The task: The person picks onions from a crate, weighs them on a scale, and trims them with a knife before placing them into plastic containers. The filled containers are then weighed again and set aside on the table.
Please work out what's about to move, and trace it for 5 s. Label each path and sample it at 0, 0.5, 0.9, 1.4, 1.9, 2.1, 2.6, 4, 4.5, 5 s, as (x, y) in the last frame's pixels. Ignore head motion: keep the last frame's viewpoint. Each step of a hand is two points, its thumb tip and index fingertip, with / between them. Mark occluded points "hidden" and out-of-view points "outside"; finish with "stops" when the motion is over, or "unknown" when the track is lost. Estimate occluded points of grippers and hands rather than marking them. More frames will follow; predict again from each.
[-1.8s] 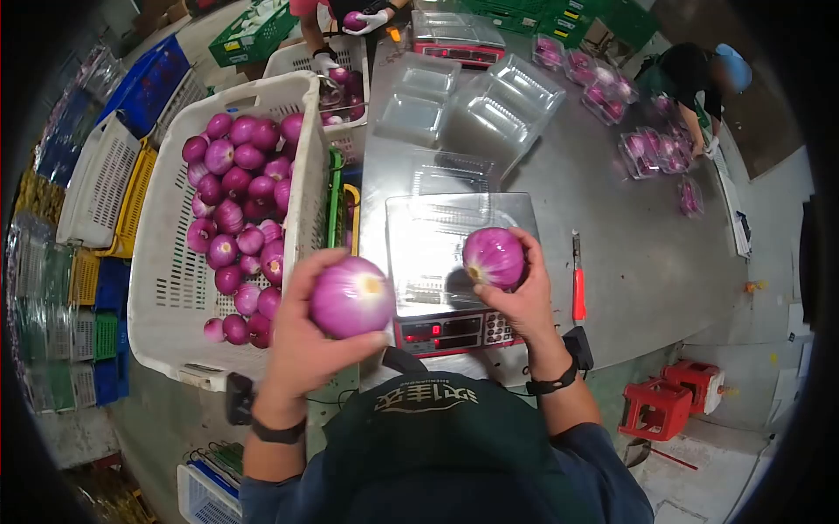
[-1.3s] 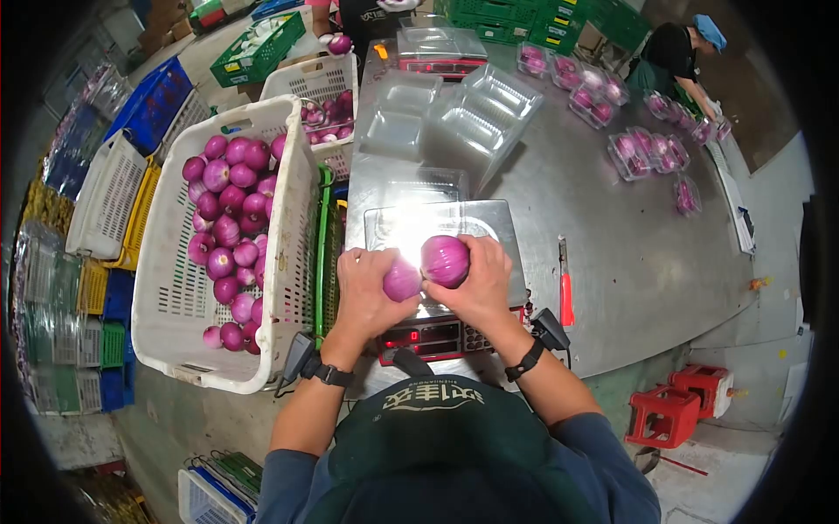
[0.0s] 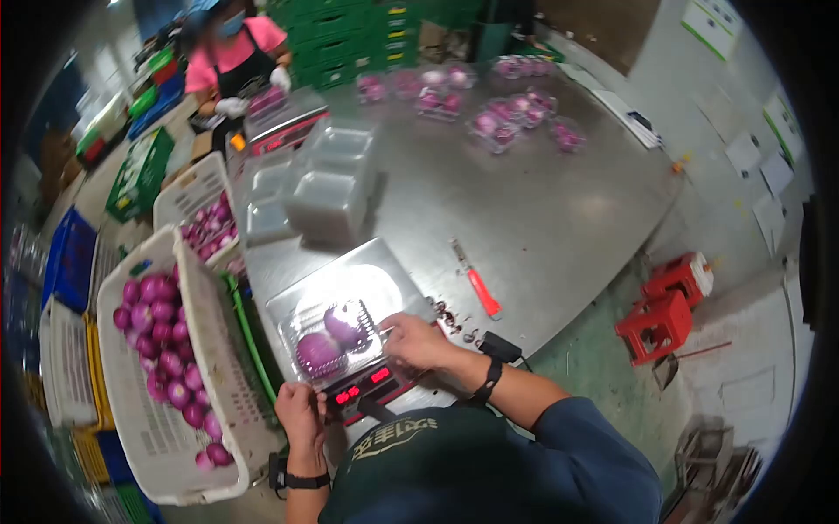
purple onion with pale root end: (319, 352) (387, 312) (497, 204) hidden hidden hidden hidden hidden hidden hidden
glossy purple onion: (346, 326) (424, 289) (520, 211) hidden hidden hidden hidden hidden hidden hidden
clear plastic clamshell container: (332, 335) (404, 301) (506, 210) hidden hidden hidden hidden hidden hidden hidden
clear plastic clamshell container: hidden hidden hidden hidden (333, 161) (331, 162) (328, 143) (326, 309) stops
small light purple onion: (190, 378) (190, 378) (190, 378) (190, 378) (190, 378) (190, 378) (191, 377) (218, 364) (221, 396) (272, 408)
left hand: (307, 384)/(305, 389) (374, 342)/(370, 340) (386, 337)/(378, 332) (232, 401)/(224, 397) (141, 430)/(137, 429) (156, 413)/(147, 405) (196, 384)/(184, 368) (181, 391)/(180, 377) (233, 418)/(215, 369) (296, 423)/(264, 379)
right hand: (384, 347)/(381, 328) (438, 294)/(440, 277) (527, 208)/(517, 215) (389, 182)/(390, 181) (310, 196)/(326, 198) (312, 193)/(330, 194) (325, 195)/(336, 203) (219, 334)/(202, 361) (244, 352)/(238, 378) (483, 285)/(491, 275)

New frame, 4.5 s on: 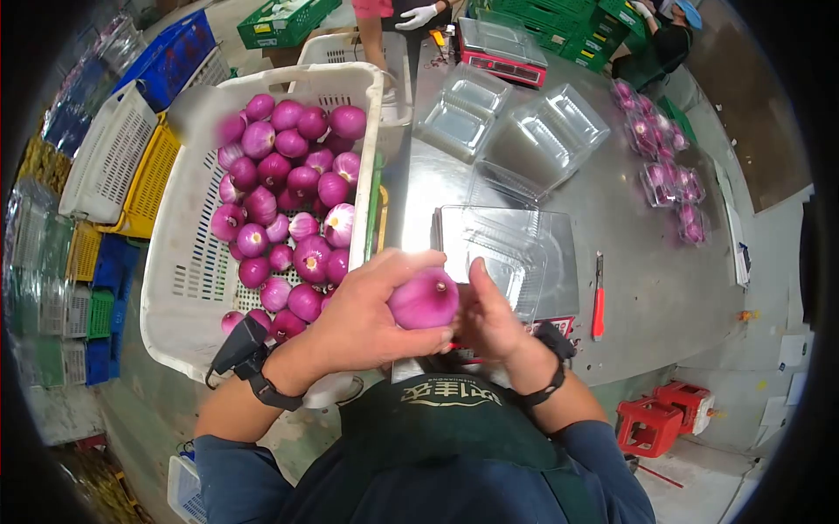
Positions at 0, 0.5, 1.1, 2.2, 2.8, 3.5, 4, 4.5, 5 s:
small light purple onion: (423, 300) (498, 345) (571, 352) (577, 362) (539, 315) (541, 309) (535, 295) (536, 300) (552, 305)
red-handled knife: (599, 299) (604, 291) (601, 344) (612, 314) stops
medium deep purple onion: hidden hidden hidden hidden hidden (279, 240) (264, 254) hidden hidden
left hand: (436, 338)/(441, 266) (509, 369)/(502, 308) (579, 357)/(567, 327) (582, 383)/(584, 337) (364, 321)/(355, 281) (285, 252)/(284, 248) (254, 254)/(267, 244) (238, 296)/(237, 291) (258, 339)/(249, 319)
right hand: (475, 261)/(426, 281) (602, 307)/(611, 302) (606, 356)/(608, 338) (603, 332)/(619, 318) (553, 330)/(535, 286) (561, 303)/(546, 279) (555, 294)/(540, 264) (553, 300)/(542, 268) (568, 305)/(559, 275)

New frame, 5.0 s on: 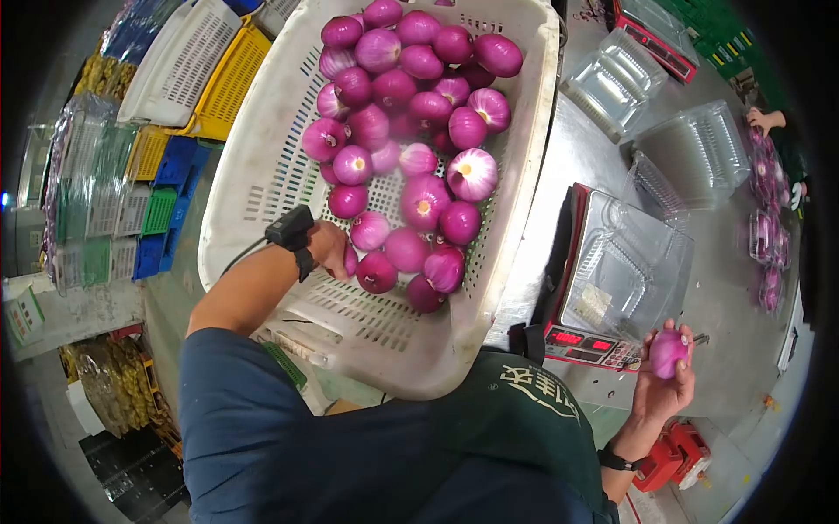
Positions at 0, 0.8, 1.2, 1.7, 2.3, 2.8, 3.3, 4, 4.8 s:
clear plastic clamshell container: (621, 255) (621, 255) (621, 255) (621, 255) (621, 255) (618, 258) (613, 289) (676, 314) hidden
small light purple onion: (669, 354) (673, 340) (662, 340) (645, 333) (651, 340) (648, 337) (668, 343) (687, 349) hidden
medium deep purple onion: hidden (440, 192) (655, 272) (634, 284) (639, 286) (636, 285) (636, 285) (689, 307) hidden
small purple onion: (346, 259) (443, 335) hidden hidden hidden (599, 308) (599, 308) (666, 317) hidden
left hand: (340, 282)/(332, 255) (461, 310)/(478, 150) (661, 328)/(694, 261) (632, 323)/(670, 291) (640, 315)/(667, 291) (588, 329)/(576, 299) (586, 339)/(583, 334) (669, 346)/(667, 335) (601, 354)/(586, 330)
right hand: (684, 365)/(684, 323) (656, 353)/(688, 321) (653, 360)/(680, 333) (644, 349)/(660, 326) (656, 348)/(676, 321) (689, 250)/(685, 236) (653, 367)/(673, 317) (708, 349)/(702, 325) (754, 253)/(752, 245)

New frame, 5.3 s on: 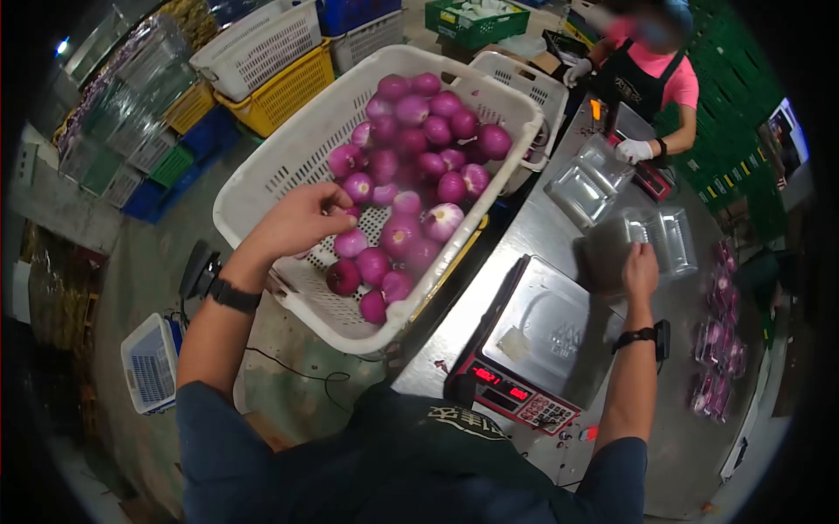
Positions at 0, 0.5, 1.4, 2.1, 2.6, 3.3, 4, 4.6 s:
clear plastic clamshell container: (655, 242) (673, 250) (560, 321) (562, 317) (562, 317) (562, 317) (558, 327) (535, 337)
large purple onion: (401, 236) (404, 233) (389, 187) (463, 317) (515, 377) (550, 345) stops
left hand: (352, 222)/(350, 212) (393, 248)/(409, 215) (398, 195)/(399, 167) (435, 267)/(505, 289) (518, 344)/(568, 370) (561, 381)/(577, 335) (505, 349)/(496, 322) (509, 353)/(505, 352)
right hand: (638, 241)/(637, 249) (638, 293)/(631, 295) (526, 358)/(545, 351) (443, 380)/(534, 308) (551, 404)/(584, 372) (596, 414)/(603, 408) (612, 327)/(621, 322) (564, 403)/(576, 383)

